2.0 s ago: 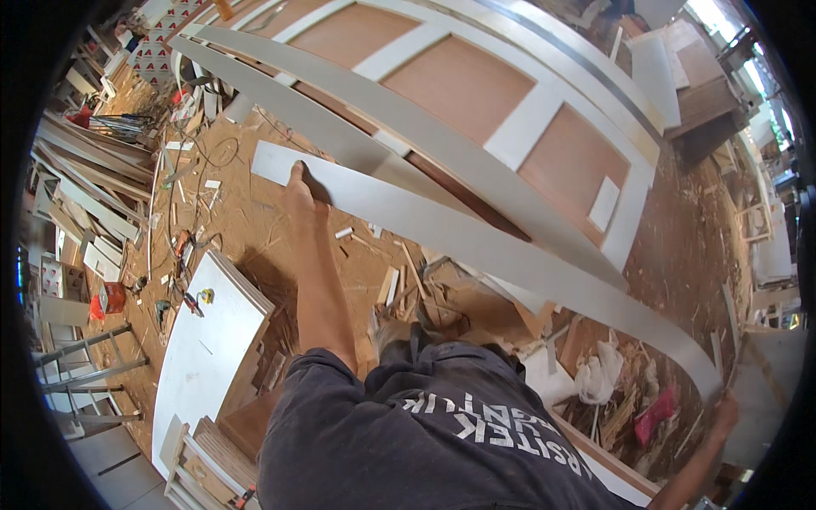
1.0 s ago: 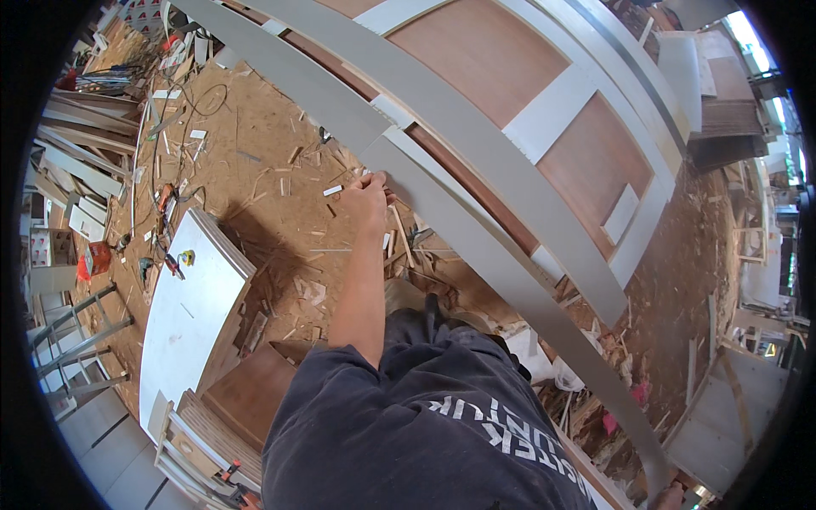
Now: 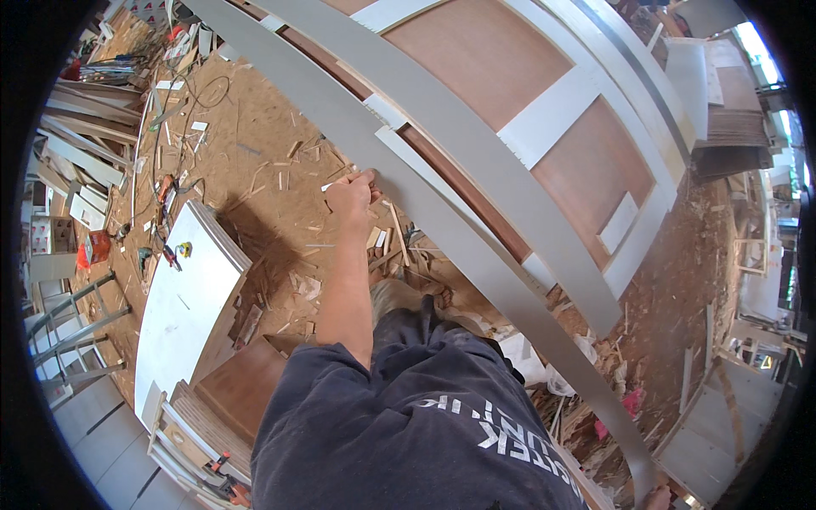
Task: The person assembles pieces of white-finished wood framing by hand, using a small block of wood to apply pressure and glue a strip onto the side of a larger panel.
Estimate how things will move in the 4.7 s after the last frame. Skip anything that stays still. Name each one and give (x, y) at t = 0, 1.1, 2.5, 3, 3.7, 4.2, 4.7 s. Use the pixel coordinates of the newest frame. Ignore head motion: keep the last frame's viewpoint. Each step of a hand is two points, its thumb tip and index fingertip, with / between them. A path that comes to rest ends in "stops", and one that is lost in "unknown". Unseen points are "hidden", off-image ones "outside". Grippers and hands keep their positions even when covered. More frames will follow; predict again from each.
long grey laminate strip: (533, 319) (541, 332) (563, 354) (574, 374) (578, 379) (543, 354) (542, 337)
left hand: (370, 170)/(369, 176) (365, 166)/(361, 176) (473, 273)/(465, 273) (502, 309)/(496, 320) (499, 309)/(492, 320) (493, 303)/(463, 286) (434, 209)/(399, 178)
right hand: (656, 486)/(657, 487) (659, 491)/(663, 492) (667, 471)/(670, 472) (651, 464)/(652, 464) (650, 459)/(652, 462) stops

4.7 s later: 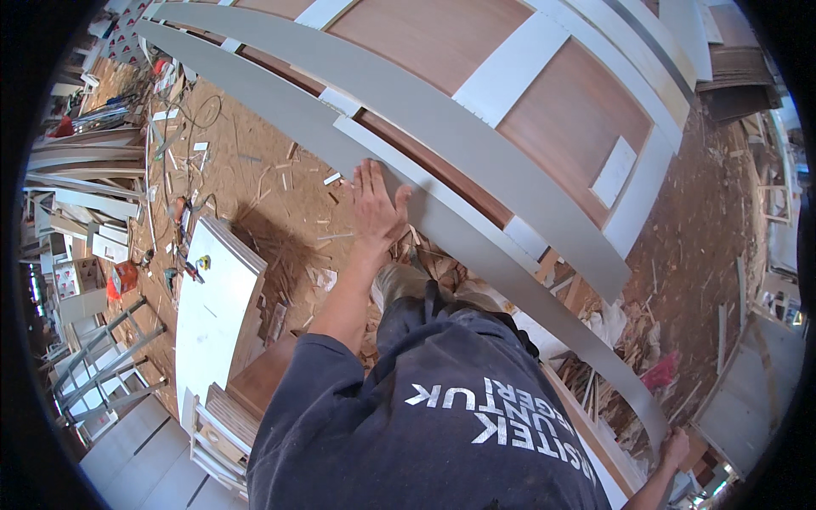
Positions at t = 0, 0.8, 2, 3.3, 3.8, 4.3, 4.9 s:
long grey laminate strip: (542, 306) (516, 286) (600, 353) (600, 351) (601, 350) (613, 366) (684, 422)
left hand: (407, 186)/(370, 162) (335, 152)/(335, 156) (529, 290)/(492, 245) (515, 284)/(529, 278) (512, 283)/(525, 278) (522, 283)/(519, 261) (660, 427)/(697, 407)
right hand: (672, 434)/(673, 434) (673, 466)/(675, 467) (670, 427)/(670, 428) (670, 430)/(672, 433) (680, 426)/(681, 429) (676, 435)/(679, 439) (695, 454)/(699, 449)

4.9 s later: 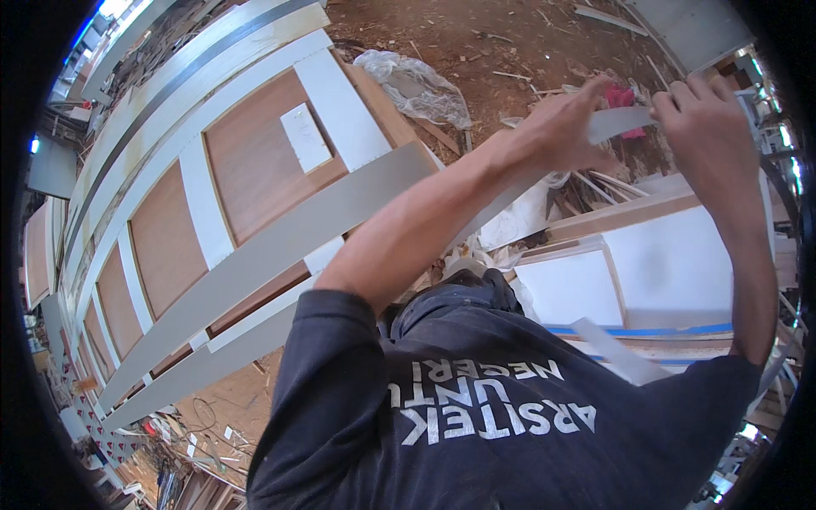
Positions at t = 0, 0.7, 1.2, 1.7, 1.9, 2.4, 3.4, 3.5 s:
long grey laminate strip: (615, 122) (512, 168) (491, 204) (462, 226) (737, 46) hidden (138, 486) (108, 384)
left hand: (607, 164)/(605, 93) (637, 91)/(649, 70) (652, 105)/(678, 85) (626, 63)/(653, 36) (581, 0)/outside unknown
right hand: (675, 117)/(670, 106) (382, 239)/(373, 223) (383, 242)/(374, 210) (384, 249)/(381, 224) (411, 248)/(415, 234) (361, 260)/(340, 245) (120, 390)/(101, 409) (108, 385)/(91, 400)

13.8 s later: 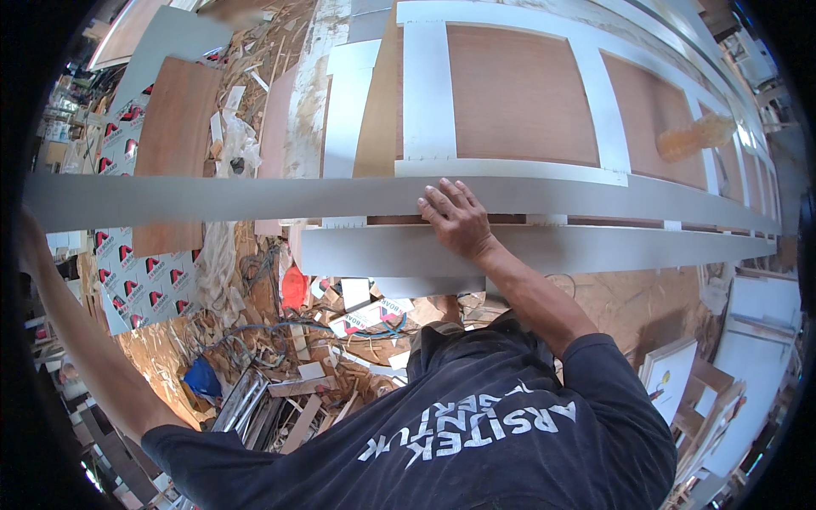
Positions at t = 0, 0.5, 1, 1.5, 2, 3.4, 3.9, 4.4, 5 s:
long grey laminate strip: (281, 198) (359, 196) (304, 207) (264, 200) (225, 212) (257, 380) (246, 385) (404, 139) (707, 326)
right hand: (431, 215)/(424, 203) (427, 210)/(455, 163) (616, 164)/(650, 147) (416, 181)/(424, 130) (397, 189)/(393, 166) (389, 181)/(393, 156) (413, 163)/(412, 132) (614, 317)/(581, 297) (634, 365)/(635, 337)

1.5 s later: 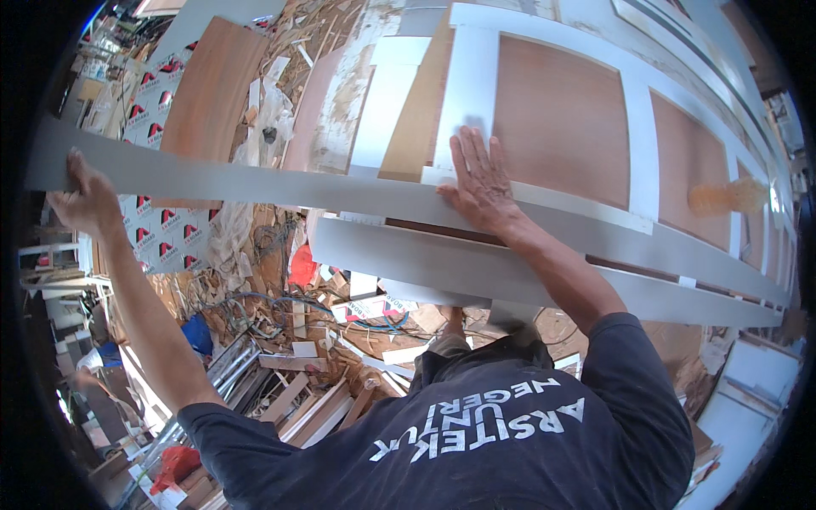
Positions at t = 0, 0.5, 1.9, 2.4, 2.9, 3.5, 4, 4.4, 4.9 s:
long grey laminate strip: (281, 186) (241, 190) (243, 362) (233, 360) (427, 158) (696, 394) hidden (750, 448) (716, 482)
left hand: (74, 153)/(65, 160) (65, 199)/(64, 204) unknown
right hand: (439, 190)/(456, 140) (419, 195)/(419, 170) (412, 184)/(421, 159) (439, 171)/(443, 139) (606, 369)/(578, 341) (617, 414)/(625, 386) (688, 425)/(695, 425) (685, 455)/(682, 459) (689, 455)/(683, 455)

